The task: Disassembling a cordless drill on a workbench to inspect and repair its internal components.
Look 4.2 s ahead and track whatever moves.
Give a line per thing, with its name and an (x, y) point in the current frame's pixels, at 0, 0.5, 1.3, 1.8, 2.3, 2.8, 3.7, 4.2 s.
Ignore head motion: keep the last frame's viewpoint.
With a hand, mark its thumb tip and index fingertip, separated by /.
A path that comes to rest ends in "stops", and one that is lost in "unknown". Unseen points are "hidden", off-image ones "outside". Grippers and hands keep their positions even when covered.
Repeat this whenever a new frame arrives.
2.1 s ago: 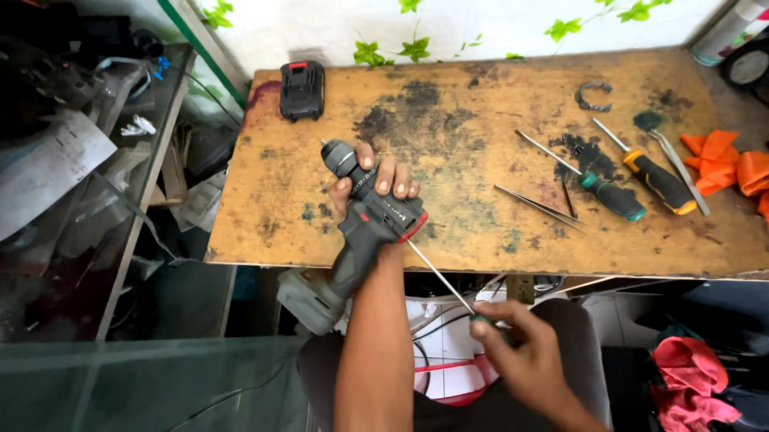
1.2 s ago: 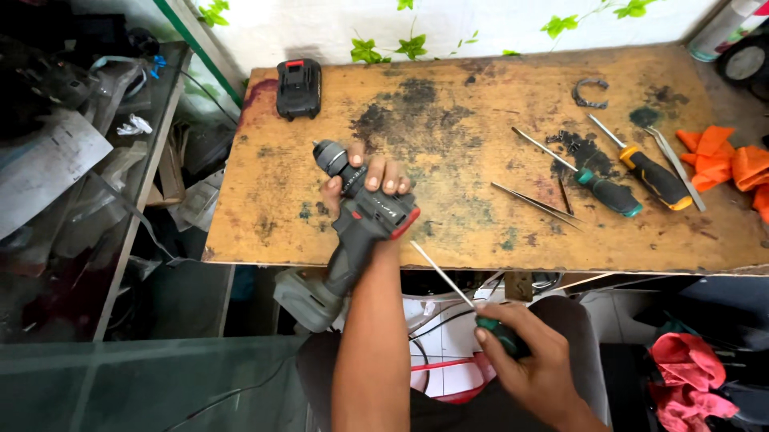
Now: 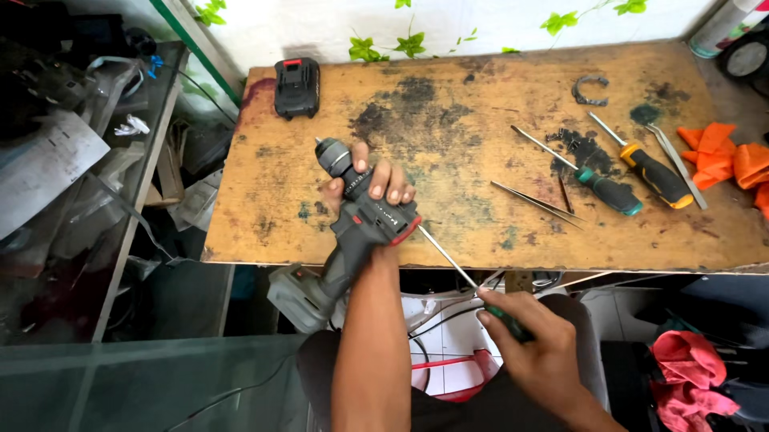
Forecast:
grey and red cordless drill: (358, 229) (365, 218) (455, 222) (468, 220) (425, 214) (420, 186) (423, 193) (426, 193)
long green and black screwdriver: (481, 294) (523, 231) (473, 169) stops
left hand: (340, 187)/(360, 177) (344, 172)/(365, 161) (388, 189)/(391, 139) (420, 147)/(406, 134) (364, 126)/(355, 146) (381, 226)/(385, 131) (371, 196)/(375, 168) (371, 198)/(377, 176)
right hand: (485, 317)/(483, 294) (523, 269)/(522, 231) (435, 250)/(427, 262) (428, 245)/(433, 245) (405, 236)/(412, 224) (396, 217)/(402, 183) (396, 219)/(401, 204) (400, 219)/(402, 207)

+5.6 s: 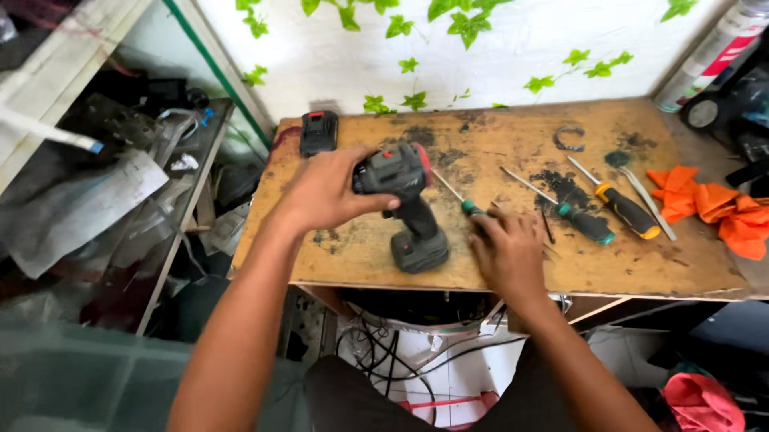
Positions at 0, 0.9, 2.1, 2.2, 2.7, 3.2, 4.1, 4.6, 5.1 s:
grey and red cordless drill: (399, 190) (420, 189) (397, 166) (397, 165) (405, 159) (400, 159) (394, 160) stops
long green and black screwdriver: (466, 205) (479, 203) (628, 203) (621, 198) (615, 192) (599, 195) (583, 218) (527, 207) (526, 210)
left hand: (395, 201)/(379, 152) (427, 210)/(436, 169) (393, 169)/(370, 156) (392, 167)/(375, 147) (397, 170)/(410, 164) (410, 170)/(417, 167) (420, 187)/(418, 167) (431, 192)/(414, 164) (411, 176)/(408, 172)
right hand: (471, 238)/(475, 220) (482, 232)/(475, 216) (637, 221)/(637, 202) (630, 216)/(631, 197) (626, 210)/(622, 189) (608, 214)/(610, 195) (596, 240)/(597, 221) (548, 226)/(550, 209) (542, 232)/(546, 213)

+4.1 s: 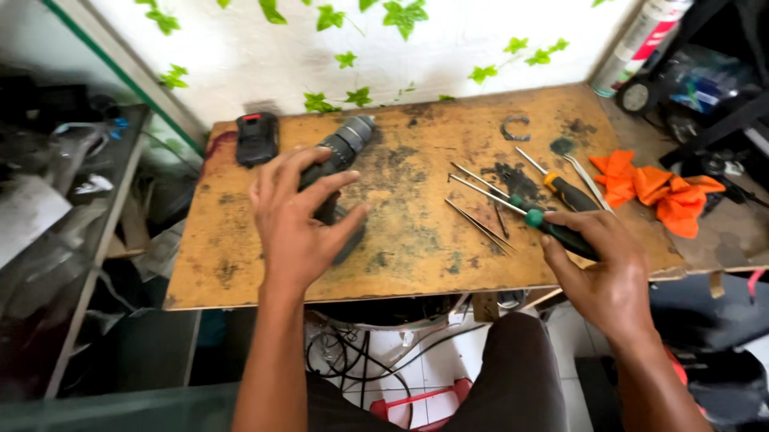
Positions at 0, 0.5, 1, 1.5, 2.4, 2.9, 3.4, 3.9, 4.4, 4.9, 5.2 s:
long green and black screwdriver: (532, 217) (476, 213) (475, 215) (486, 242) (301, 302) (391, 304) (445, 252) (374, 229) (476, 165) (487, 243) (480, 236)
left hand: (362, 199)/(356, 178) (373, 205)/(353, 174) (351, 187)/(347, 183) (361, 181)/(350, 176) (357, 186)/(354, 182) (366, 195)/(360, 188) (362, 194)/(353, 189) (367, 184)/(358, 184) (362, 187)/(355, 186) stops
right hand: (546, 238)/(546, 219) (497, 230)/(498, 212) (493, 236)/(495, 217) (488, 277)/(495, 245) (354, 325)/(344, 310) (399, 315)/(397, 296) (447, 278)/(445, 248) (371, 253)/(376, 245) (472, 194)/(465, 184) (494, 250)/(507, 239) (483, 251)/(492, 235)

